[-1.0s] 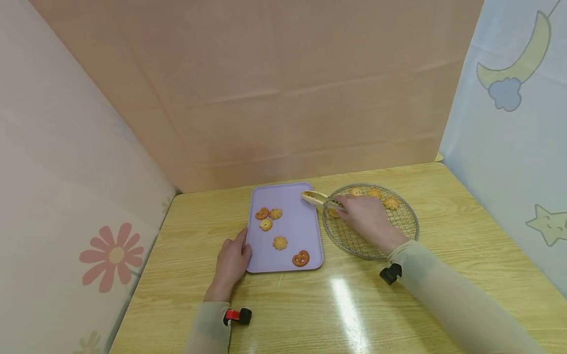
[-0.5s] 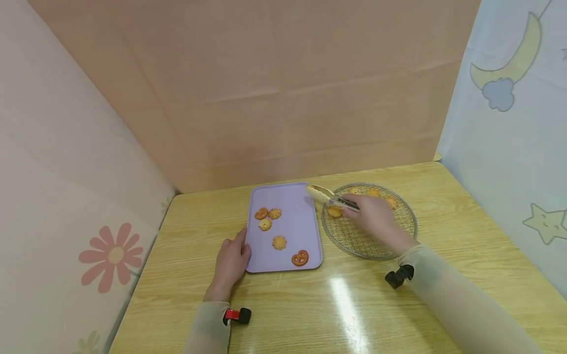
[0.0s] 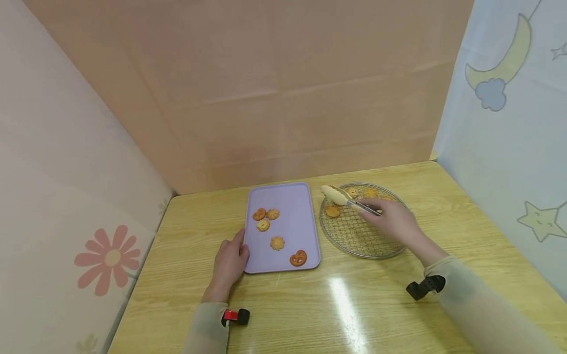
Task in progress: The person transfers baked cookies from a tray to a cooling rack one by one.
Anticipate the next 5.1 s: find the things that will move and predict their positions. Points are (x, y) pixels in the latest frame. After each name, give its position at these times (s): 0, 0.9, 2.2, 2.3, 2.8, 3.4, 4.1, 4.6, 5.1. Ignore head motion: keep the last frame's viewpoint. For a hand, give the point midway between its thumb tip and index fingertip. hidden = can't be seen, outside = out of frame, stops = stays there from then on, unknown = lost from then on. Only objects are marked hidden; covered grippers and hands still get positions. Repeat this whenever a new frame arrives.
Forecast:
metal tongs with cream tips: (351, 202) (378, 211) (382, 216) (382, 216) (386, 211) (388, 205) (355, 204) (333, 217) (314, 239)
right hand: (366, 209) (395, 219) (402, 223) (403, 223) (407, 219) (406, 213) (372, 213) (348, 223) (331, 243)

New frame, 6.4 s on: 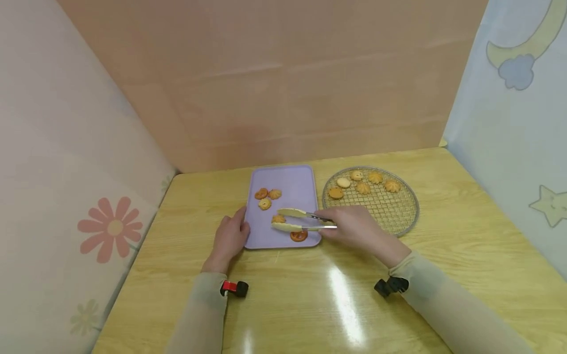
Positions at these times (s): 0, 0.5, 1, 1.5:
metal tongs with cream tips: (307, 221) (309, 220) (308, 211) (321, 204)
golden flower-shaped cookie: (278, 220) (281, 217) (281, 206) (294, 196)
right hand: (322, 226) (323, 226) (324, 218) (338, 211)

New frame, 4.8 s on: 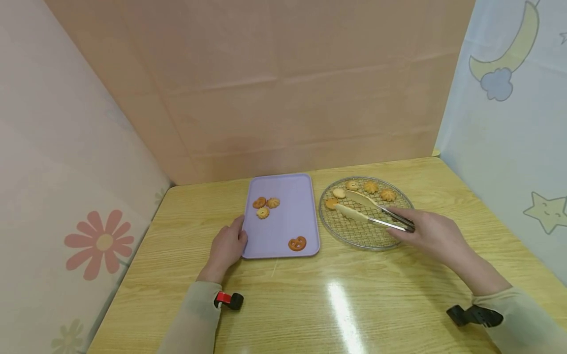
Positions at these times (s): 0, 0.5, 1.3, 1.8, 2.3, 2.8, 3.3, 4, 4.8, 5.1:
metal tongs with cream tips: (375, 212) (359, 214) (335, 229) (328, 231) (328, 233) (326, 227) (324, 220) stops
brown pretzel-shaped cookie: (298, 243) (298, 243) (298, 243) (298, 243) (297, 241) (299, 229) (300, 219) stops
right hand: (394, 222) (377, 223) (352, 232) (346, 233) (346, 234) (343, 230) (340, 224) stops

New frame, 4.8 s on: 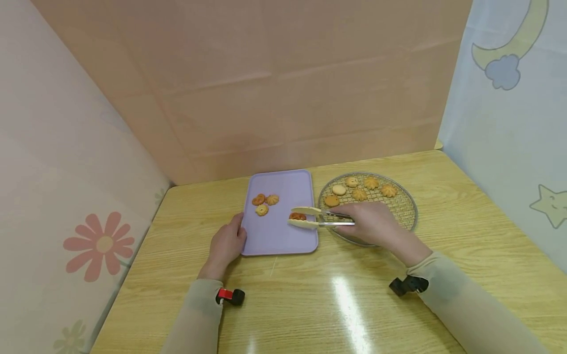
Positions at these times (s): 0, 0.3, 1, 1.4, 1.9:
metal tongs with cream tips: (322, 218) (321, 218) (321, 216) (322, 213) (327, 207)
brown pretzel-shaped cookie: (298, 217) (297, 217) (298, 213) (300, 209) (303, 202)

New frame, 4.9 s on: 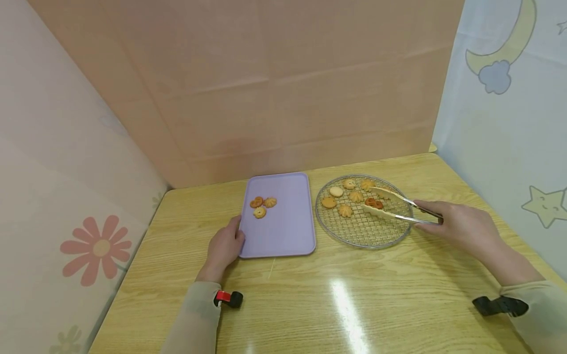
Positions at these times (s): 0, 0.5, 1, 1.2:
metal tongs with cream tips: (405, 208) (395, 203) (349, 201) (332, 199)
right hand: (423, 216) (415, 210) (371, 209) (354, 208)

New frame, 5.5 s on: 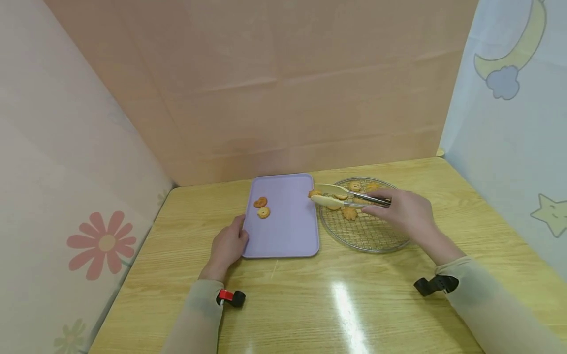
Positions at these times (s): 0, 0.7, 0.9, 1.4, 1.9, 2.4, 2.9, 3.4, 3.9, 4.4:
metal tongs with cream tips: (349, 199) (385, 204) (395, 205) (413, 212) (413, 220) (411, 223) (411, 221) (380, 207) (347, 202) (318, 202)
golden ridged round cookie: (315, 194) (345, 196) (354, 197) (369, 206) (368, 214) (367, 217) (366, 219) (366, 219) (366, 219) hidden
right hand: (371, 205) (410, 211) (420, 214) (441, 219) (442, 226) (439, 228) (438, 228) (404, 215) (370, 210) (340, 209)

